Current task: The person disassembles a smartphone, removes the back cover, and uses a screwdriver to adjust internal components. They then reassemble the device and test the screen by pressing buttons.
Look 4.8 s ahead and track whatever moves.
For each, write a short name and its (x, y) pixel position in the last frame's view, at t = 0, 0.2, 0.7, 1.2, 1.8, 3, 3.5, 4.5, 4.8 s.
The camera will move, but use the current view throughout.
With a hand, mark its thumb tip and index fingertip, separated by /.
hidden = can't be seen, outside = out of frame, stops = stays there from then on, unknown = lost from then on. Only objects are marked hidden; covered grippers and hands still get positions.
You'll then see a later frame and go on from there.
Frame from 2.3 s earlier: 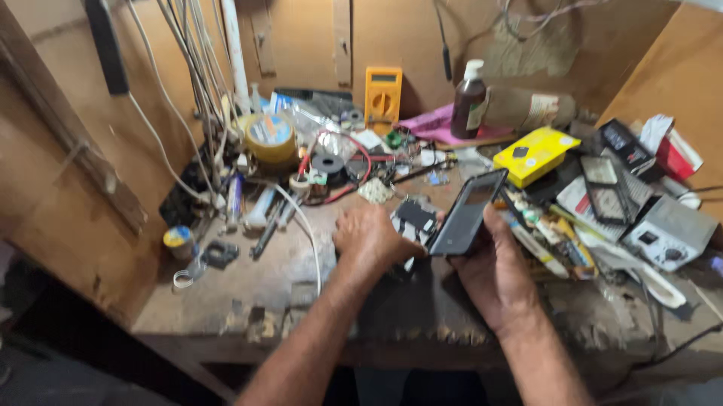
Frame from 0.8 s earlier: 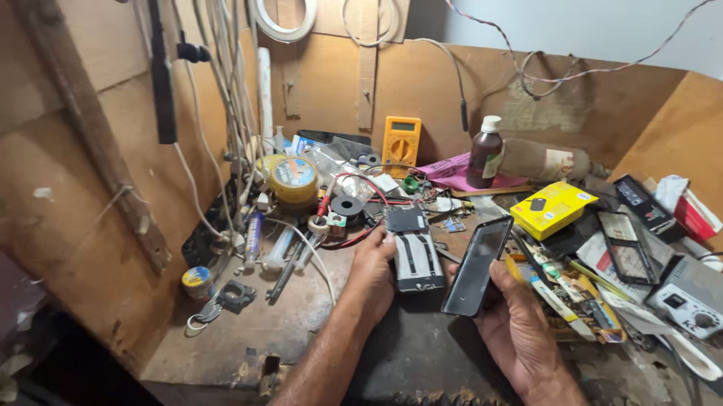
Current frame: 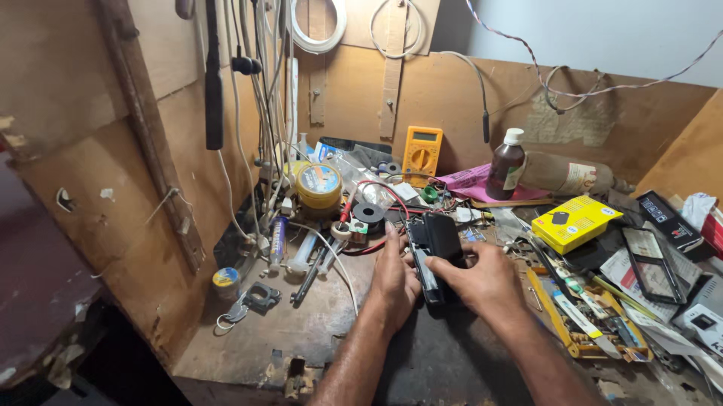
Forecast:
black smartphone body: (424, 268) (423, 264) (422, 261) (424, 256) (433, 257) (435, 257) (433, 256) (451, 278) (456, 274)
dark phone back cover: (442, 253) (435, 251) (433, 250) (431, 249) (433, 257) (435, 257) (433, 256) (451, 278) (456, 274)
left hand: (386, 225)/(424, 229) (387, 225)/(423, 227) (388, 225)/(423, 226) (390, 223)/(426, 226) (430, 254)/(427, 239) (431, 260)/(422, 235) (432, 259)/(425, 236) (413, 232)/(423, 225) (426, 237)/(439, 238)
right hand: (432, 264)/(450, 259) (422, 263)/(448, 253) (417, 261)/(446, 250) (412, 263)/(445, 255) (451, 279)/(462, 257) (481, 278)/(474, 267) (464, 277)/(456, 290) (486, 285)/(492, 277) (466, 271)/(470, 263)

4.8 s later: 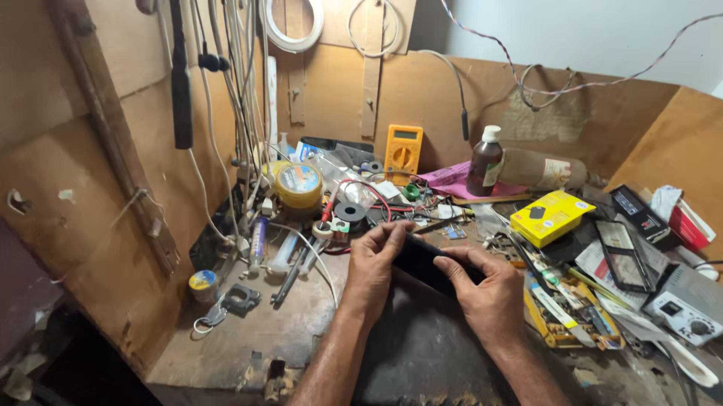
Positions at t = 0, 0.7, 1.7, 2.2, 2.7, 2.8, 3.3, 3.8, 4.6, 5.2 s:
black smartphone body: (429, 264) (422, 265) (427, 256) (427, 269) (427, 266) (428, 268) (430, 271) (444, 275) (446, 271) (420, 266)
dark phone back cover: (429, 264) (422, 265) (427, 256) (427, 269) (427, 266) (428, 268) (430, 271) (444, 275) (446, 271) (420, 266)
left hand: (400, 229)/(413, 230) (394, 229)/(402, 236) (403, 245)/(394, 217) (399, 230)/(403, 228) (426, 259)/(425, 249) (426, 260)/(425, 253) (426, 260)/(425, 248) (438, 269)/(438, 258) (425, 261)/(425, 251) (416, 258)/(420, 247)
right hand: (438, 261)/(443, 253) (431, 264)/(436, 257) (457, 262)/(473, 241) (438, 272)/(451, 262) (436, 271)/(445, 259) (435, 271)/(446, 260) (441, 269)/(448, 256) (454, 275)/(459, 269) (459, 272)/(471, 264) (430, 259)/(440, 254)

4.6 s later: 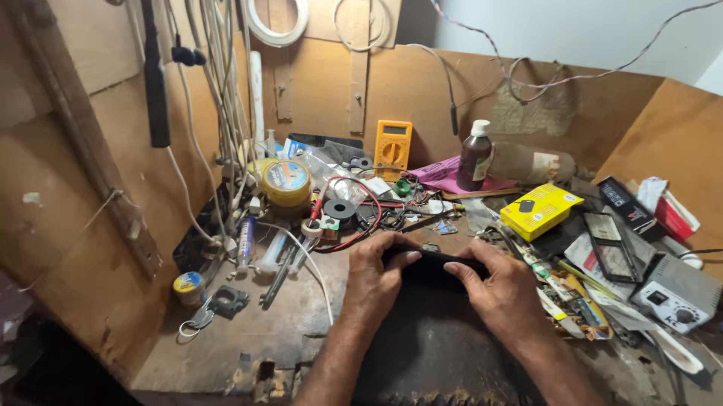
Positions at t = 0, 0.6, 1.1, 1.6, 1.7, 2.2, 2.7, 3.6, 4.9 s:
black smartphone body: (435, 266) (409, 262) (427, 266) (443, 275) (431, 260) (435, 252) (408, 241) (431, 269) (430, 258)
dark phone back cover: (435, 266) (409, 262) (427, 266) (443, 275) (431, 260) (435, 252) (408, 241) (431, 269) (430, 258)
left hand: (414, 256)/(414, 246) (406, 253)/(409, 242) (413, 255)/(414, 244) (424, 262)/(429, 250) (413, 250)/(417, 238) (419, 257)/(417, 236) (407, 242)/(381, 212) (423, 259)/(425, 250) (420, 254)/(420, 243)
right hand: (448, 267)/(460, 258) (419, 254)/(429, 249) (454, 264)/(450, 249) (457, 290)/(465, 260) (462, 270)/(467, 259) (462, 251)/(468, 242) (446, 259)/(452, 252) (437, 266)/(442, 255) (438, 259)/(445, 245)

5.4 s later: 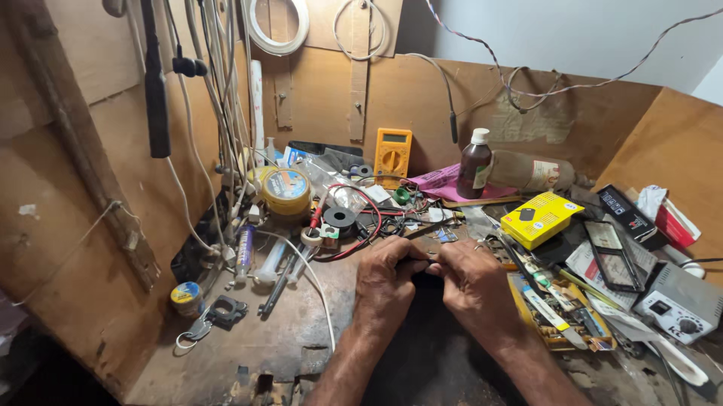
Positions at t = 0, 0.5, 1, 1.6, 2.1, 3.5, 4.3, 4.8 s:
black smartphone body: (429, 275) (435, 276) (415, 274) (415, 264) (409, 262) (434, 280) (431, 281) (444, 290)
dark phone back cover: (429, 275) (435, 276) (415, 274) (415, 264) (409, 262) (434, 280) (431, 281) (444, 290)
left hand: (421, 265)/(419, 257) (400, 244)/(404, 233) (392, 235)/(399, 226) (397, 231)/(405, 227) (397, 237)/(403, 238) (415, 244)/(415, 247) (434, 264)/(430, 255) (436, 267)/(434, 260)
right hand: (440, 268)/(437, 258) (447, 283)/(457, 267) (425, 284)/(432, 263) (419, 272)/(418, 249) (410, 264)/(410, 250) (447, 284)/(457, 274) (439, 279)/(449, 268) (461, 292)/(470, 285)

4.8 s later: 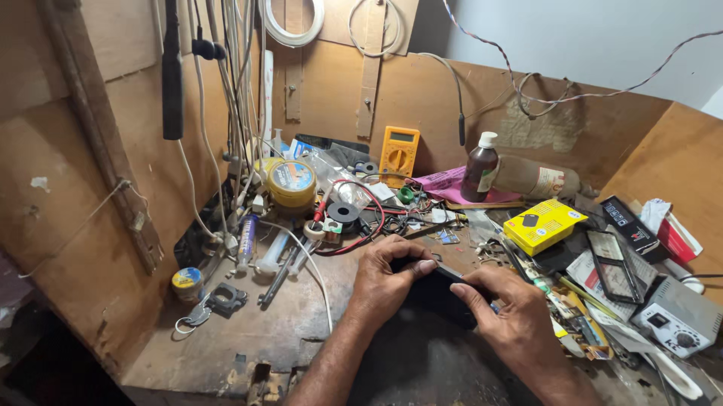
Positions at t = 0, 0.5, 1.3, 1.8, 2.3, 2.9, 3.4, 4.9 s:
black smartphone body: (438, 289) (431, 286) (430, 277) (439, 282) (421, 274) (440, 290) (436, 289) (391, 232)
dark phone back cover: (438, 289) (431, 286) (430, 277) (439, 282) (421, 274) (440, 290) (436, 289) hidden
blue-handled screwdriver: hidden hidden hidden hidden hidden hidden (495, 310) (467, 293)
left hand: (432, 266)/(431, 258) (428, 265)/(426, 257) (430, 261)/(429, 254) (426, 250)/(427, 254) (420, 250)/(421, 253) (418, 250)/(418, 256) (415, 249)/(417, 255) (368, 233)/(379, 229)
right hand: (455, 291)/(465, 285) (446, 289)/(459, 282) (440, 276)/(460, 278) (448, 292)/(458, 278) (426, 273)/(423, 252) (481, 307)/(484, 299) (457, 295)/(461, 282) (461, 301)/(471, 293)

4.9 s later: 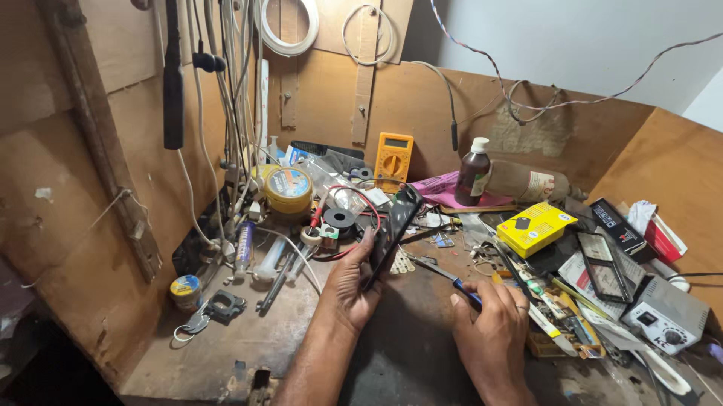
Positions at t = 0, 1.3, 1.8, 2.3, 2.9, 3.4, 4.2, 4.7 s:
black smartphone body: (391, 235) (402, 221) (401, 223) (397, 229) (399, 231) (422, 234) (383, 244) (375, 251)
small SIM tray: hidden hidden hidden hidden (453, 234) (467, 244) (445, 244) (427, 258)
left hand: (369, 235)/(380, 232) (385, 225)/(389, 214) (388, 226)/(395, 221) (389, 235)/(394, 223) (392, 232)/(399, 227) (425, 262)/(408, 214) (358, 217)/(369, 216) (350, 218)/(366, 215)
right hand: (459, 298)/(468, 291) (432, 250)/(442, 249) (421, 247)/(434, 246) (422, 241)/(429, 239) (452, 235)/(456, 236) (474, 242)/(475, 234) (446, 250)/(446, 245) (434, 262)/(434, 248)

